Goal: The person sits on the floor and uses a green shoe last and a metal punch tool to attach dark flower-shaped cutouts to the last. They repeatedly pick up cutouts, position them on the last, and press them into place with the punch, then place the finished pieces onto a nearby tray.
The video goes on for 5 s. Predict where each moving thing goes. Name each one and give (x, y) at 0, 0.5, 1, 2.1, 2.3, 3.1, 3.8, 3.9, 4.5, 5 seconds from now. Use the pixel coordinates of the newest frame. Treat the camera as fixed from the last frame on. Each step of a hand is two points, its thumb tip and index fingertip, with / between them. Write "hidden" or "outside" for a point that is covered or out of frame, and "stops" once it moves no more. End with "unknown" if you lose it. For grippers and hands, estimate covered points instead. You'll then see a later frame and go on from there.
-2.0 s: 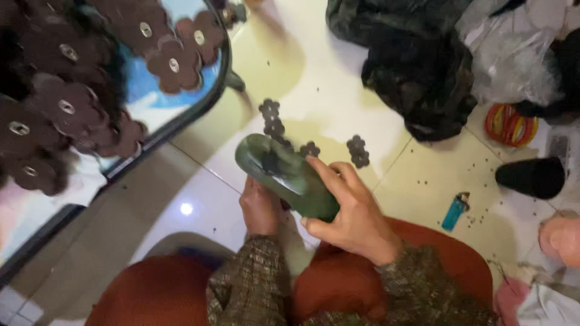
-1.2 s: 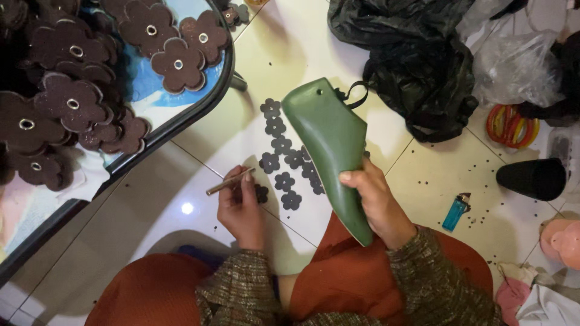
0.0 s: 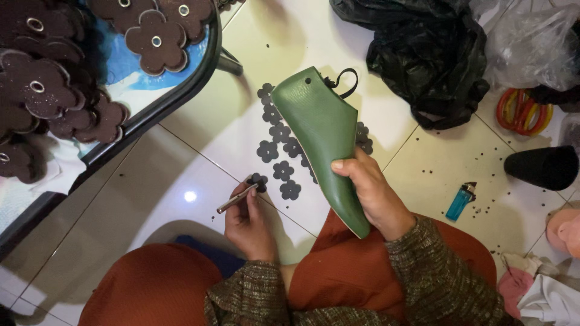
green shoe last: (322, 140) (322, 139) (292, 182) (349, 131) (348, 130) (339, 133) (313, 186) (304, 180) (296, 185) (382, 132)
metal punch tool: (237, 198) (244, 196) hidden (241, 195) (264, 199) (271, 196) hidden hidden hidden (255, 167)
dark flower cutout: (257, 183) (259, 181) hidden (260, 168) stops
dark flower cutout: (290, 190) (290, 190) (290, 190) (290, 190) (291, 189) (289, 189) hidden hidden hidden (273, 157)
left hand: (252, 192)/(245, 183) (256, 191)/(249, 182) (260, 185)/(262, 176) (262, 189)/(258, 181) (279, 198)/(275, 189) (284, 195)/(281, 188) (288, 188)/(287, 179) (287, 187)/(284, 176) (288, 193)/(290, 184) (274, 176)/(261, 176)
right hand: (339, 163)/(324, 150) (338, 163)/(324, 150) (318, 233)/(324, 162) (365, 148)/(342, 146) (368, 148)/(339, 153) (358, 147)/(331, 153) (319, 238)/(349, 176) (320, 233)/(332, 168) (320, 234)/(328, 170) (376, 169)/(367, 150)

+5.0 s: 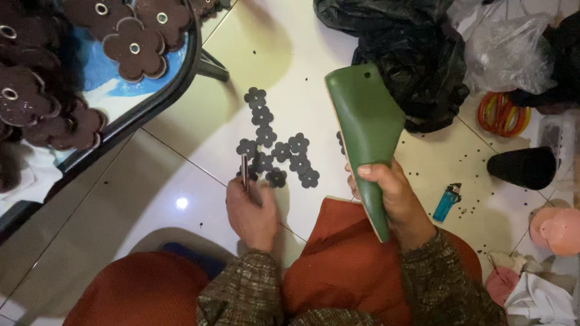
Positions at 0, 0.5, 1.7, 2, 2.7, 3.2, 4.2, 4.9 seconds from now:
green shoe last: (369, 136) (336, 151) (316, 172) (304, 169) (307, 167) (298, 174) (301, 147) (309, 153)
left hand: (264, 181)/(251, 182) (270, 173)/(255, 183) (253, 176)/(235, 179) (249, 181)/(234, 177) (252, 176)/(235, 174) (253, 174)/(237, 171) (250, 170)/(234, 172) (248, 172)/(232, 173)
right hand: (363, 173)/(355, 154) (347, 193)/(357, 135) (334, 209)/(333, 155) (322, 207)/(323, 153) (326, 204)/(320, 153) (318, 210)/(310, 157) (309, 189)/(322, 135) (315, 194)/(330, 140)

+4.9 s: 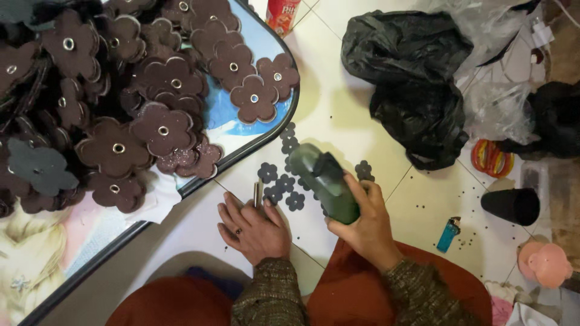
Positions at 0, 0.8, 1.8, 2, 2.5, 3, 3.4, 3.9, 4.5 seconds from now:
green shoe last: (324, 183) (321, 165) (362, 181) (359, 194) (356, 206) (371, 213) (368, 215) (404, 184) (388, 191)
metal punch tool: (256, 195) (257, 196) (255, 195) (253, 196) (250, 195) (249, 194) (247, 194) stops
left hand: (265, 197)/(248, 198) (264, 197)/(248, 199) (286, 198)/(248, 203) (285, 197)/(246, 201) (276, 197)/(244, 200) (271, 196)/(245, 204) (267, 197)/(244, 204) (264, 197)/(242, 208) (254, 201)/(241, 207)
right hand: (329, 221)/(345, 172) (324, 204)/(342, 156) (368, 219)/(381, 169) (366, 231)/(377, 183) (370, 241)/(369, 191) (390, 246)/(384, 200) (386, 249)/(379, 200) (403, 222)/(426, 178) (394, 227)/(407, 181)

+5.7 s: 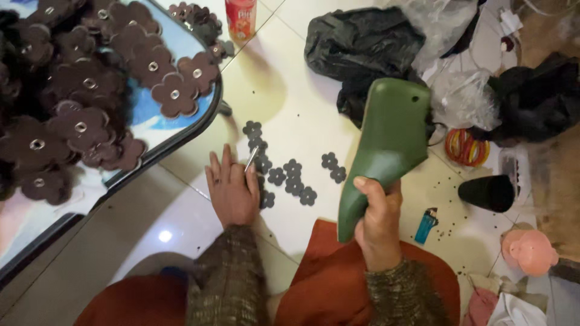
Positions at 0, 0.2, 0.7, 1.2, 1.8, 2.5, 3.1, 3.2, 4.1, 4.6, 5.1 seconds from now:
green shoe last: (385, 149) (379, 155) (397, 156) (402, 155) (372, 154) (366, 167) stops
metal punch tool: (251, 158) (263, 156) (308, 145) (369, 138) (350, 173) (215, 206) (211, 225) (209, 226) (205, 227) (202, 223) (180, 231)
bunch of dark flower cutouts: (276, 175) (278, 174) (308, 169) (362, 152) (345, 155) (339, 158) (332, 162) stops
bunch of brown flower cutouts: hidden hidden hidden hidden (76, 68) (76, 68) (80, 50) (81, 54) (123, 50) (155, 42) (289, 201)
left hand: (254, 163)/(244, 162) (262, 164)/(252, 161) (297, 156)/(284, 163) (355, 151)/(346, 154) (349, 174)/(336, 176) (235, 204)/(233, 198) (242, 196)/(241, 197) (243, 197)/(240, 198) (242, 201)/(233, 197) (242, 205)/(229, 197) (247, 179)/(268, 172)
right hand: (363, 182)/(373, 159) (360, 183)/(370, 160) (383, 185)/(385, 166) (386, 181)/(389, 163) (358, 173)/(372, 158) (302, 160)/(328, 115) (77, 71)/(116, 10) (86, 72)/(116, 16) (120, 49)/(137, 28) outside (287, 181)/(292, 174)

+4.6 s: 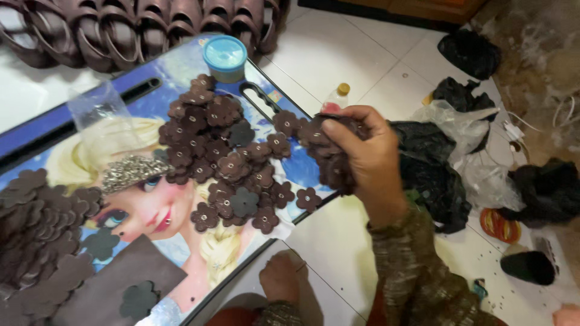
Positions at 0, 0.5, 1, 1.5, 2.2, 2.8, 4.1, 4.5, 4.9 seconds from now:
bunch of brown flower cutouts: (331, 149) (358, 258) (323, 260) (319, 255) (292, 250) (282, 245) (276, 249) stops
brown flower with eyelet: hidden hidden hidden (325, 249) (330, 247) (331, 247) (337, 239) stops
brown flower with eyelet: hidden hidden hidden hidden (304, 263) (304, 263) (307, 261) (302, 261) (304, 250)
left hand: (306, 263)/(294, 255) (320, 238)/(331, 235) (308, 236)/(310, 227) (313, 244)/(308, 232) (290, 240)/(281, 246) (275, 237)/(257, 248) (308, 267)/(304, 253) (305, 268)/(299, 257) (308, 253)/(304, 243)
right hand: (331, 124)/(337, 115) (351, 243)/(354, 238) (320, 254)/(318, 244) (328, 243)/(327, 242) (333, 242)/(332, 242) (330, 248)/(330, 241) (334, 291)/(329, 275) (333, 289)/(333, 277) (343, 277)/(342, 271)

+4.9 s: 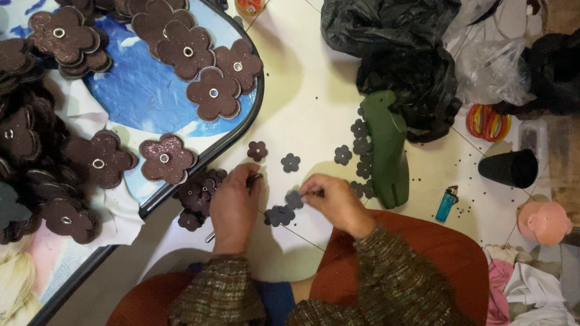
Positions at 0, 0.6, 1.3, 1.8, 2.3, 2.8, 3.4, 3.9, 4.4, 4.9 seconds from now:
brown flower with eyelet: (254, 179) (261, 176) (270, 173) stops
dark flower cutout: (295, 199) (303, 186) (305, 185) (305, 185) (305, 185) hidden hidden hidden hidden hidden
dark flower cutout: (282, 216) (282, 216) (282, 216) (274, 218) (274, 218) (281, 187) stops
left hand: (259, 182)/(253, 170) (259, 175)/(263, 159) (266, 174)/(268, 166) (265, 173)/(266, 170) (267, 178)/(265, 173) (263, 159)/(259, 150) (264, 159)/(255, 152) (258, 157)/(257, 145) (253, 144)/(253, 146) (259, 147)/(256, 144)
right hand: (303, 200)/(302, 193) (309, 188)/(308, 184) (293, 204)/(291, 198) (279, 223)/(274, 212) (278, 223)/(276, 215) (289, 193)/(288, 179) (286, 192)/(284, 183) (283, 194)/(283, 186) (280, 190)/(282, 183) (286, 191)/(288, 185)

